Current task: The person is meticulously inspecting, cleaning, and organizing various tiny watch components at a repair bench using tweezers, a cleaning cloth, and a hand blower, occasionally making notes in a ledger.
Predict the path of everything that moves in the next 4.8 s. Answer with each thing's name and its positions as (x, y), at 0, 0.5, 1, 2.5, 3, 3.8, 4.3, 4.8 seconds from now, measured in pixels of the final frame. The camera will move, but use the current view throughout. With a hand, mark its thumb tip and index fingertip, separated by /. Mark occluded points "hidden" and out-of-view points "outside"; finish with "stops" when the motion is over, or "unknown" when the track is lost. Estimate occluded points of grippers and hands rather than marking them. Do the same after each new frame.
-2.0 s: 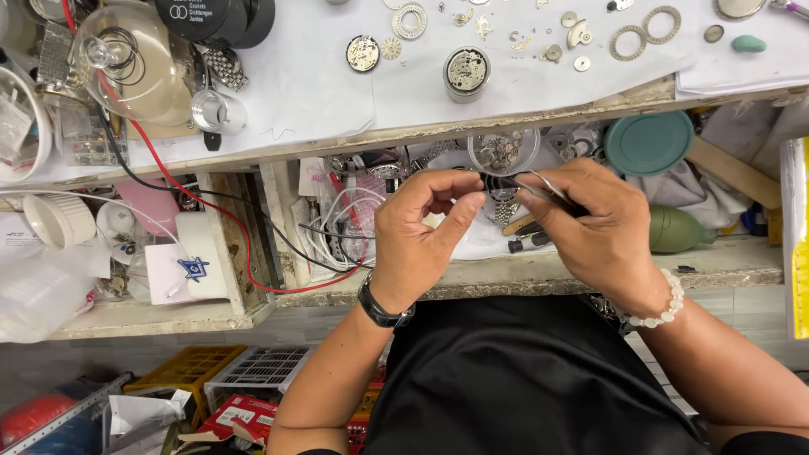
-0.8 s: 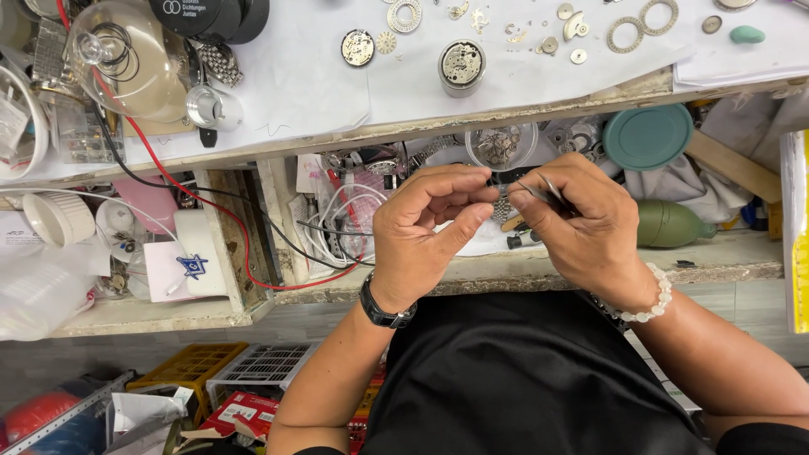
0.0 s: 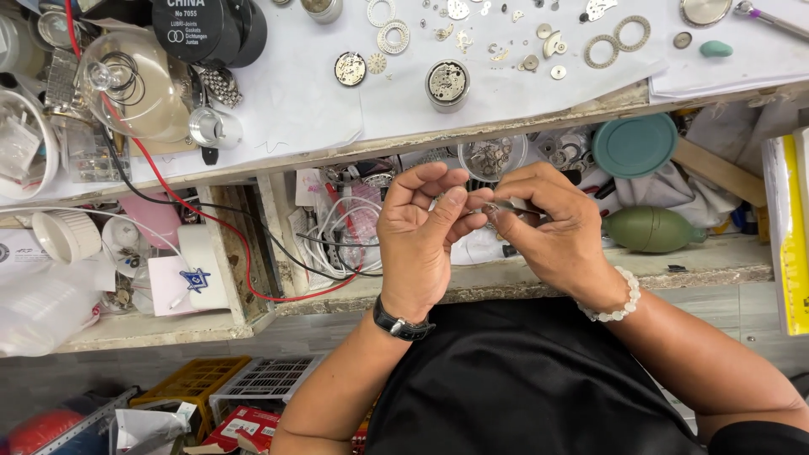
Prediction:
metal tweezers: (521, 211) (558, 198) (537, 203) (546, 209) (515, 233) (559, 275) outside hidden
thin wire-like watch mainspring: (478, 207) (461, 195) hidden (495, 200) (489, 197) (452, 212) (429, 221) (425, 200)
left hand: (458, 191)/(444, 171) (441, 202)/(429, 189) (414, 216)/(413, 209) (483, 206)/(485, 211) (478, 195)/(477, 200) (438, 214)/(442, 212) (422, 224)/(414, 214) (420, 218)/(413, 210)
right hand: (493, 204)/(489, 203) (516, 209)/(509, 202) (508, 210)/(504, 200) (507, 205)/(501, 192) (504, 210)/(497, 202) (535, 254)/(544, 220) outside outside

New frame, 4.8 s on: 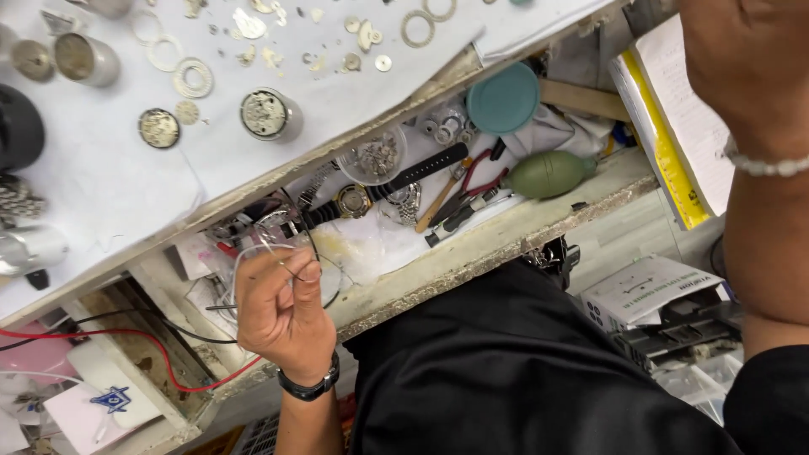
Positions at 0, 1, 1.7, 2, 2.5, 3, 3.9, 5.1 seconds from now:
white frayed cleaning cloth: (551, 134) (552, 137) (486, 157) (537, 152) (563, 125) (580, 129) (595, 132) (561, 150)
thin wire-like watch mainspring: (307, 243) (366, 252) (488, 175) (545, 160) hidden hidden hidden hidden
left hand: (309, 263)/(299, 258) (355, 256)/(350, 249) (460, 204)/(456, 193) (536, 167)/(534, 161) (579, 135)/(579, 136) (580, 161)/(561, 176) (493, 187)/(493, 191) (485, 182)/(471, 196)
right hand: outside/(727, 35) (584, 144)/(594, 122) (549, 160)/(560, 154) (587, 142)/(580, 149) (585, 159)/(580, 136) (635, 116)/(625, 126) (668, 106)/(653, 103) (615, 136)/(609, 137)

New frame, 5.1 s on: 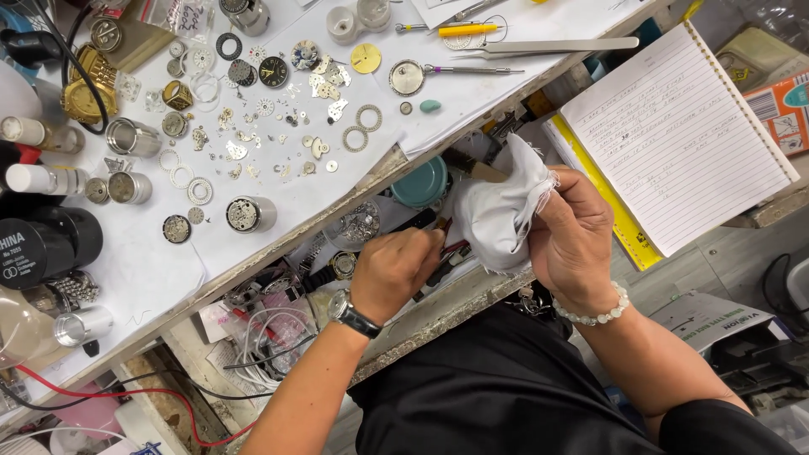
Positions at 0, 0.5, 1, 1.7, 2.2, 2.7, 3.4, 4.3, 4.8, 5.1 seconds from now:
white frayed cleaning cloth: (506, 206) (518, 201) (490, 190) (499, 212) (512, 187) (507, 201) (515, 199) (468, 218) (464, 244) (458, 243)
thin wire-like watch mainspring: hidden hidden hidden hidden hidden hidden hidden (477, 231) (456, 227) (445, 223)
left hand: (439, 240)/(428, 252) (429, 252)/(420, 259) (473, 215)/(470, 225) (464, 197)/(468, 195) (493, 205)/(489, 222) (491, 227)/(484, 241) (431, 261)/(428, 266) (470, 232)/(466, 221) (433, 206)/(436, 207) (404, 192)/(409, 189)
right hand: (542, 192)/(540, 193) (560, 173)/(554, 173) (500, 210)/(497, 206) (527, 187)/(519, 192) (514, 206)/(513, 196) (521, 195)/(514, 198) (562, 178)/(558, 181) (469, 231)/(477, 234) (469, 241)/(475, 246) (477, 249)/(481, 253)

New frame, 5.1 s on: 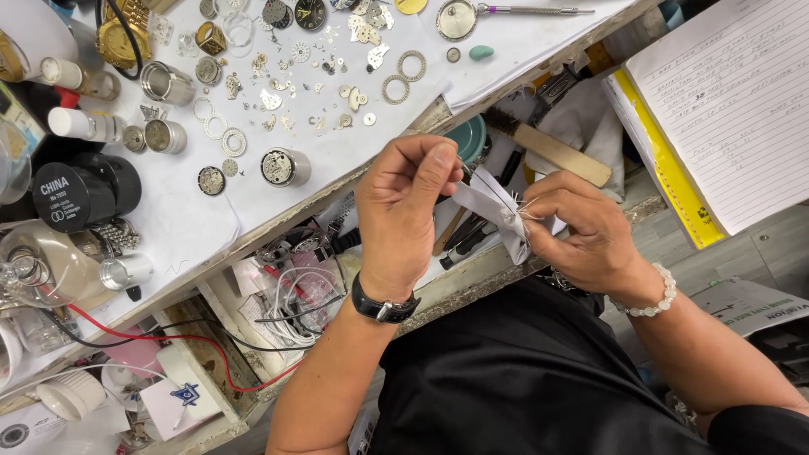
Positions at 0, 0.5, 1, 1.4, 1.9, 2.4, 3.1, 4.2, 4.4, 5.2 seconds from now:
white frayed cleaning cloth: (498, 210) (504, 214) (521, 194) (552, 181) (549, 181) (539, 195) (533, 193) (543, 174) (544, 178) (531, 197)
thin wire-like watch mainspring: (487, 187) (420, 173) hidden hidden hidden hidden (535, 207) hidden hidden (536, 208)
left hand: (448, 150)/(451, 147) (279, 127)/(285, 117) (457, 208)/(461, 202) (538, 209)/(522, 194) (553, 213)/(542, 192) (543, 218)/(547, 202) (531, 210)/(531, 194) (524, 198)/(532, 182) (513, 186)/(528, 182) (530, 209)/(538, 205)
right hand: (518, 217)/(523, 221) (525, 223)/(525, 228) (573, 178)/(554, 164) (586, 174)/(564, 177) (550, 207)/(554, 206) (570, 183)/(561, 201) (545, 201)/(538, 195) (550, 178)/(554, 175) (553, 182)/(554, 182) (545, 189)/(544, 196)

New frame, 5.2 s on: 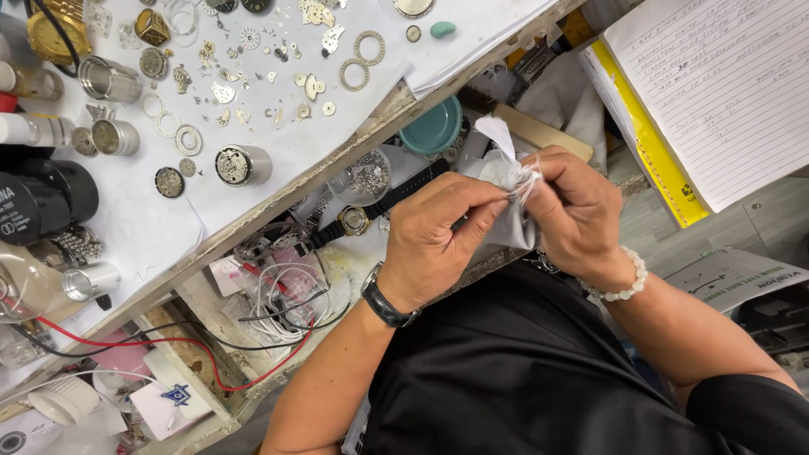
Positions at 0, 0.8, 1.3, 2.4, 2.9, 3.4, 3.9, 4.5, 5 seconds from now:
white frayed cleaning cloth: (508, 183) (516, 140) (542, 150) (478, 151) (466, 158) (463, 161) (460, 157) (475, 162) (466, 172)
thin wire-like watch mainspring: (512, 196) hidden hidden hidden hidden hidden hidden (471, 202) (459, 199)
left hand: (503, 198)/(511, 194) (496, 182)/(494, 174) (479, 176)/(475, 170) (442, 189)/(433, 196) (459, 201)/(456, 205) (455, 189)/(459, 207) (468, 198)/(467, 217) (448, 212)/(449, 232) (447, 195)/(449, 212)
right hand: (522, 175)/(521, 181) (500, 191)/(512, 179) (529, 199)/(545, 192) (479, 208)/(483, 188) (471, 184)/(475, 195) (469, 192)/(481, 196) (488, 184)/(481, 200) (507, 174)/(504, 182) (480, 197)/(482, 179)

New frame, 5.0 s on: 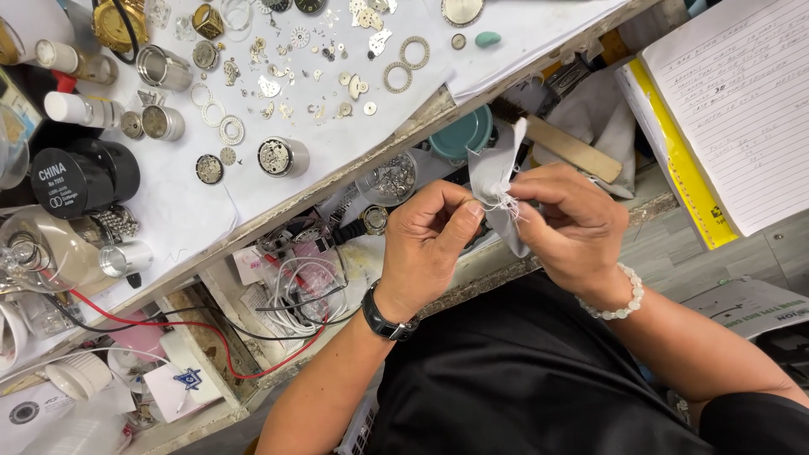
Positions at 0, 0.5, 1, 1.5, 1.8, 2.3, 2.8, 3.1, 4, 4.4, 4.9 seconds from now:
white frayed cleaning cloth: (498, 181) (525, 184) (516, 185) (512, 175) (520, 183) (536, 181) (538, 181) (536, 185) (476, 208) (445, 221) (445, 221)
thin wire-like watch mainspring: (490, 206) (499, 215) (506, 211) (508, 232) (511, 213) (494, 209) (335, 281) (308, 301) hidden hidden hidden
left hand: (480, 202)/(480, 219) (500, 205)/(499, 222) (503, 220)/(502, 233) (508, 230)/(498, 238) (479, 236)/(473, 249) (406, 263)/(398, 280) (284, 292)/(285, 303) (256, 301)/(259, 312) (351, 247)/(363, 247) (328, 239)/(344, 237) (325, 246)/(341, 240)
right hand: (510, 207)/(514, 188) (511, 209)/(509, 203) (515, 209)/(514, 223) (518, 213)/(516, 223) (550, 190)/(547, 196) (597, 168)/(599, 170) (605, 153)/(604, 151) (574, 154)/(577, 154) unknown

